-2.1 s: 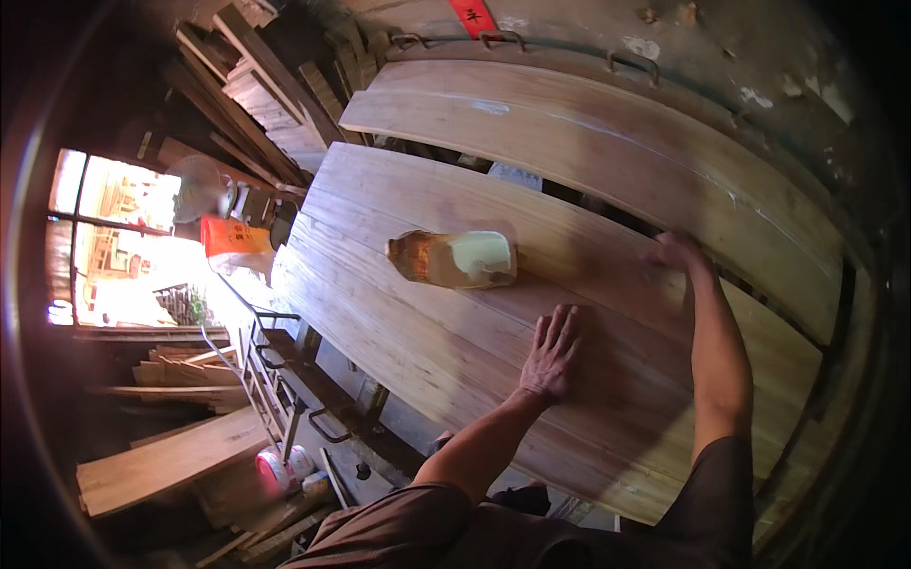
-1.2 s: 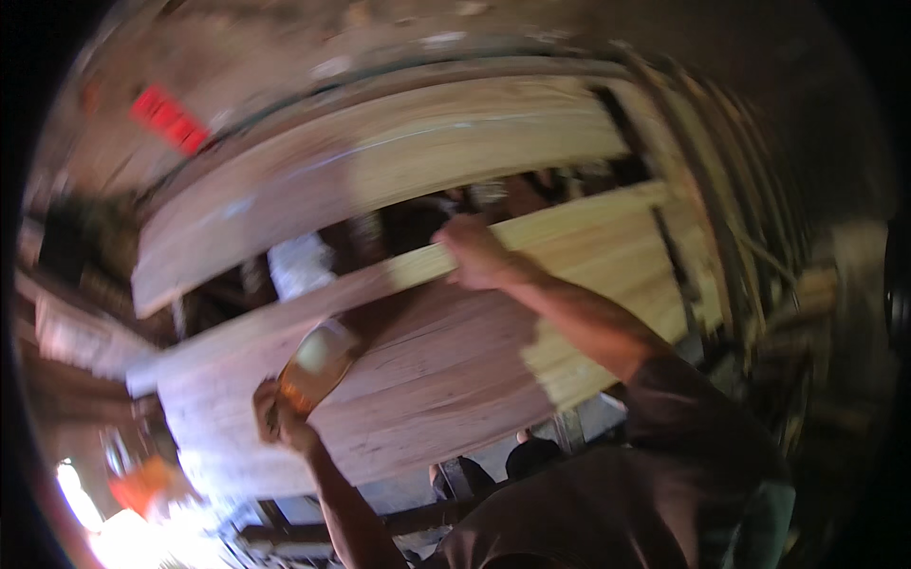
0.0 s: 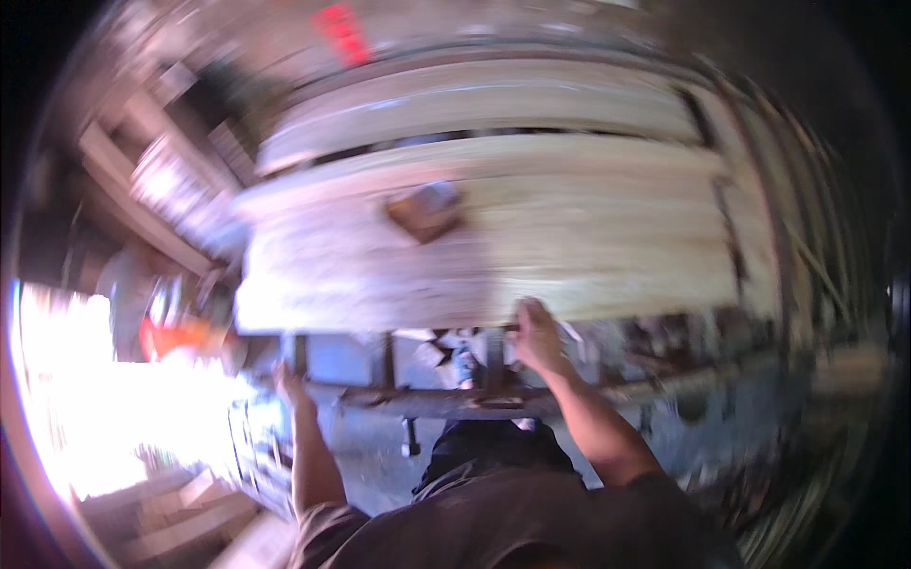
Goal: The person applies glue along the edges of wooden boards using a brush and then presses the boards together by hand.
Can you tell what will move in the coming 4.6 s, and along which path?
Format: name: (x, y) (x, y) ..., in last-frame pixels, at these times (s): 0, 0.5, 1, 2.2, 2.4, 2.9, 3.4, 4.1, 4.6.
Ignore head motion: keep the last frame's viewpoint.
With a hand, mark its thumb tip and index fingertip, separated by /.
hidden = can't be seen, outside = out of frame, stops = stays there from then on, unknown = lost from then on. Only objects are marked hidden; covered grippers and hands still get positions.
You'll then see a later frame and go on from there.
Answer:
cut plastic glue jug: (426, 211) (426, 211) (426, 211) (426, 211) (426, 211) (426, 211) (426, 211) (397, 224) (371, 224)
glue brush: hidden (461, 203) (461, 203) (461, 203) (461, 203) (461, 203) (461, 203) (431, 222) (409, 202)
wide glue-streaked wooden board: (477, 111) (477, 111) (456, 114) (435, 126) (433, 124) (463, 119) (455, 108) stops
left hand: (283, 366)/(280, 360) (283, 265)/(271, 262) (286, 159)/(283, 161) (301, 157)/(302, 161) (299, 157)/(298, 162) (379, 128)/(387, 136) (321, 160)/(322, 143) (407, 246)/(378, 219) (381, 245)/(353, 218)
right hand: (519, 335)/(521, 311) (479, 271)/(488, 241) (483, 289)/(496, 272) (473, 303)/(485, 300) (464, 298)/(477, 274) (456, 276)/(475, 252) (451, 273)/(471, 247) (446, 221)/(435, 210) (418, 201)/(410, 196)

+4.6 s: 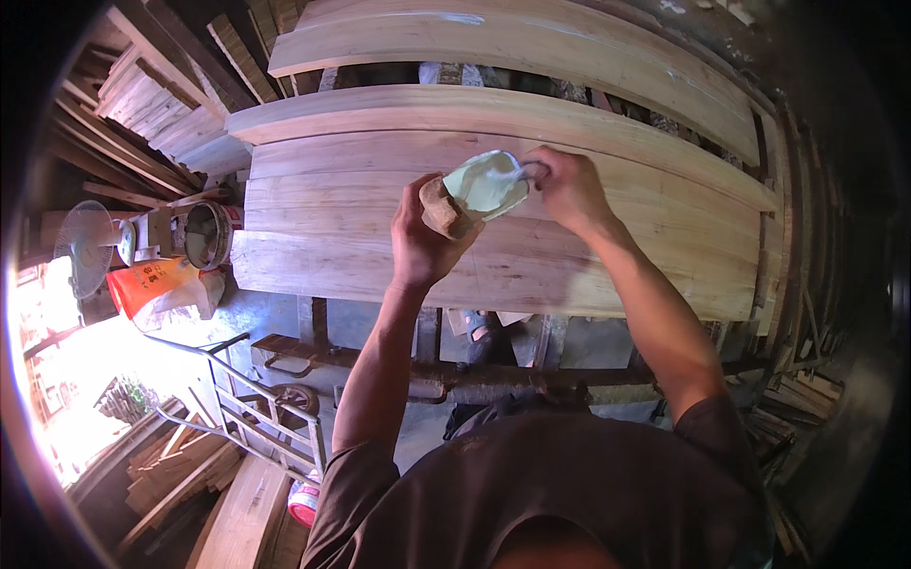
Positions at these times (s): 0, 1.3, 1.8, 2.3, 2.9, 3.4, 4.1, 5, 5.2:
cut plastic glue jug: (473, 193) (301, 144) (314, 208) (339, 208) (343, 207) (325, 207) (591, 203) (658, 139) (637, 142)
glue brush: (522, 172) (430, 77) (500, 87) (310, 84) (279, 103) (495, 89) (629, 187) (714, 156) (730, 172)
left hand: (477, 222)/(442, 178) (320, 163)/(282, 156) (332, 228)/(298, 216) (347, 226)/(307, 216) (352, 227)/(310, 215) (348, 231)/(318, 216) (594, 236)/(563, 197) (661, 181)/(635, 126) (638, 178)/(619, 135)
right hand: (535, 174)/(524, 163) (458, 59)/(455, 64) (530, 71)/(527, 76) (317, 64)/(320, 65) (276, 83)/(279, 85) (518, 76)/(513, 75) (658, 206)/(654, 195) (738, 162)/(734, 162) (751, 178)/(748, 176)

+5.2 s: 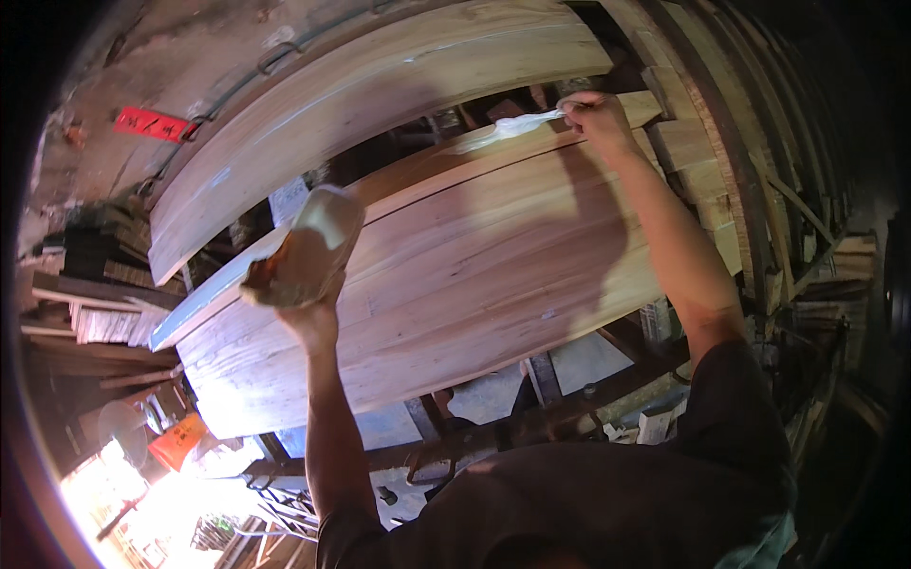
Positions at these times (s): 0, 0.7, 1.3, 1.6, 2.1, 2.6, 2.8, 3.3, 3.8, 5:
cut plastic glue jug: (305, 249) (309, 299) (298, 334) (302, 356) (298, 356) (300, 351) (299, 355) (308, 349) (319, 346) (244, 357)
glue brush: (530, 121) (616, 107) (341, 208) (599, 110) (664, 102) (280, 231) (337, 221) (402, 208) (287, 230) (301, 283)
left hand: (338, 275)/(285, 260) (335, 322)/(312, 310) (329, 350)/(300, 341) (328, 368)/(316, 360) (324, 381)/(320, 376) (328, 368)/(313, 359) (329, 370)/(314, 362) (351, 366)/(341, 364) (359, 362)/(338, 361) (289, 358)/(253, 343)
right hand: (565, 104)/(559, 105) (632, 113)/(631, 112) (361, 185)/(367, 192) (615, 93)/(625, 98) (673, 84)/(677, 87) (300, 206)/(305, 207) (378, 211)/(371, 218) (444, 205)/(440, 207) (309, 244)/(295, 242) (305, 255)/(301, 256)

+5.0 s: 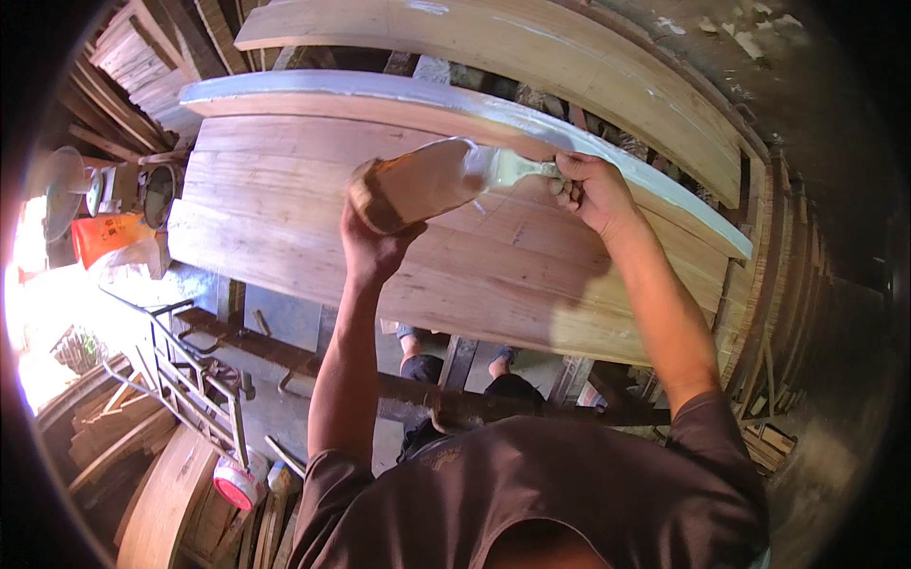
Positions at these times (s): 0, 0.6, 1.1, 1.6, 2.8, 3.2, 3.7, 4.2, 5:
cut plastic glue jug: (417, 185) (403, 211) (394, 209) stops
glue brush: (518, 169) (559, 134) (629, 180) (561, 132) (690, 212) (729, 263) (701, 212) (722, 223) (741, 252)
left hand: (424, 224)/(385, 176) (406, 261)/(372, 242) (392, 269)/(367, 251) (382, 260)/(355, 244) (368, 254)/(350, 251) (375, 257)/(365, 259) (370, 251)/(359, 253) (373, 250)/(360, 253) (388, 248)/(372, 251)
right hand: (555, 155)/(546, 152) (573, 156)/(572, 139) (637, 202)/(637, 187) (584, 159)/(580, 147) (690, 230)/(692, 233) (732, 281)/(730, 279) (704, 231)/(709, 231) (723, 241)/(725, 241) (736, 276)/(741, 273)

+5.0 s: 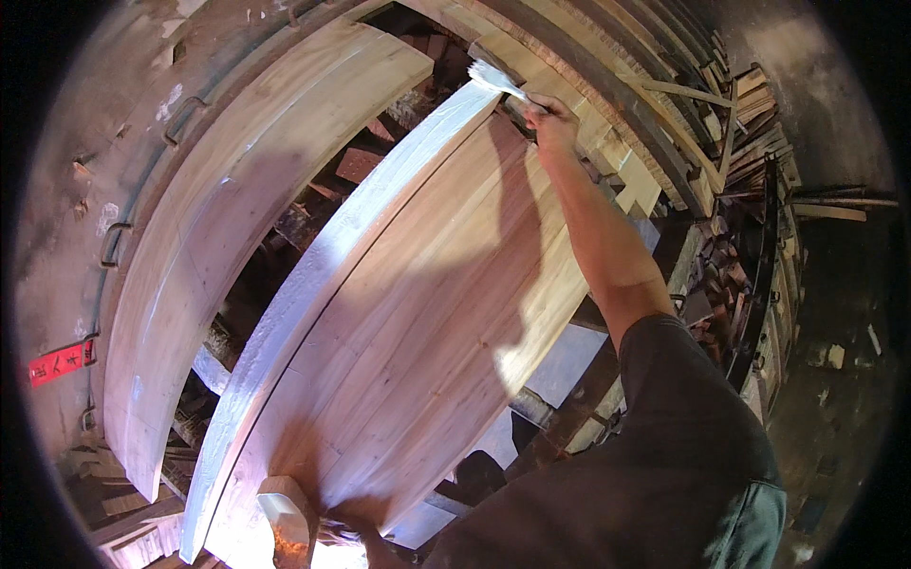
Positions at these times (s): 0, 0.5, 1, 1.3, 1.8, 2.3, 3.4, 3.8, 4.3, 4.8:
cut plastic glue jug: (288, 521) (288, 521) (288, 521) (288, 521) (288, 521) (289, 516) (286, 549) stops
glue brush: (500, 83) (464, 136) (333, 243) (446, 127) (255, 313) (319, 249) (190, 481) (202, 461) (176, 517) (179, 551)
left hand: (330, 492)/(331, 498) (329, 498)/(329, 505) (329, 505)/(329, 511) (330, 509)/(321, 511) (342, 500)/(324, 509) (332, 513)/(289, 528) (286, 545)/(269, 551) stops
right hand: (530, 105)/(530, 95) (501, 141)/(493, 132) (368, 236)/(367, 228) (457, 112)/(470, 120) (246, 293)/(263, 290) (301, 236)/(320, 230) (174, 470)/(182, 474) (180, 450)/(190, 456) (161, 512)/(167, 512) (164, 547)/(163, 543)

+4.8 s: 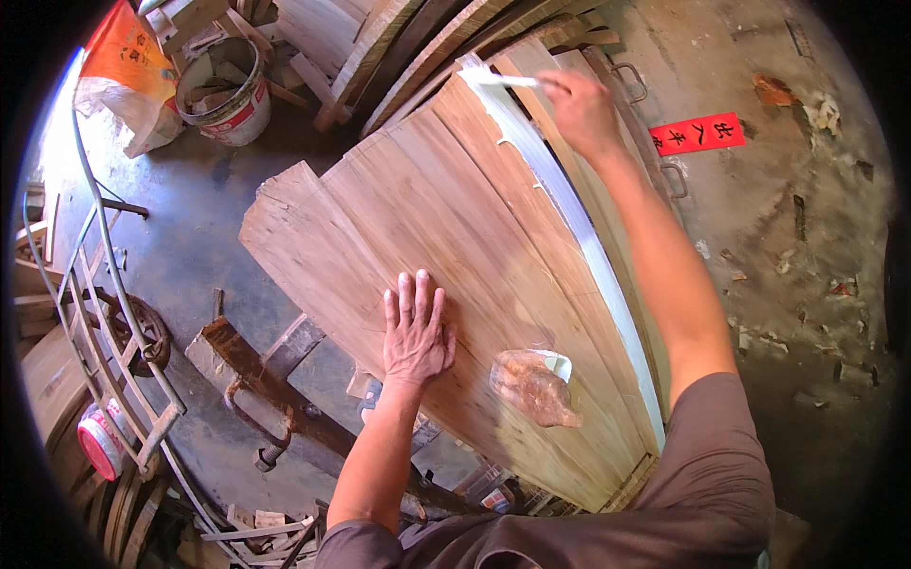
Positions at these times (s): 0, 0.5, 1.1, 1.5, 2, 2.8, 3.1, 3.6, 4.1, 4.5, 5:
glue brush: (501, 80) (506, 91) (484, 171) (513, 146) (578, 240) (604, 262) (539, 131) (615, 242) (504, 56) (592, 248) (608, 298)
right hand: (556, 85)/(549, 79) (556, 99)/(532, 89) (513, 211)/(505, 188) (530, 178)/(525, 157) (596, 277)/(597, 260) (632, 272)/(623, 268) (578, 153)/(566, 154) (648, 236)/(640, 241) (539, 60)/(528, 64) (623, 266)/(615, 264) (617, 340)/(613, 328)

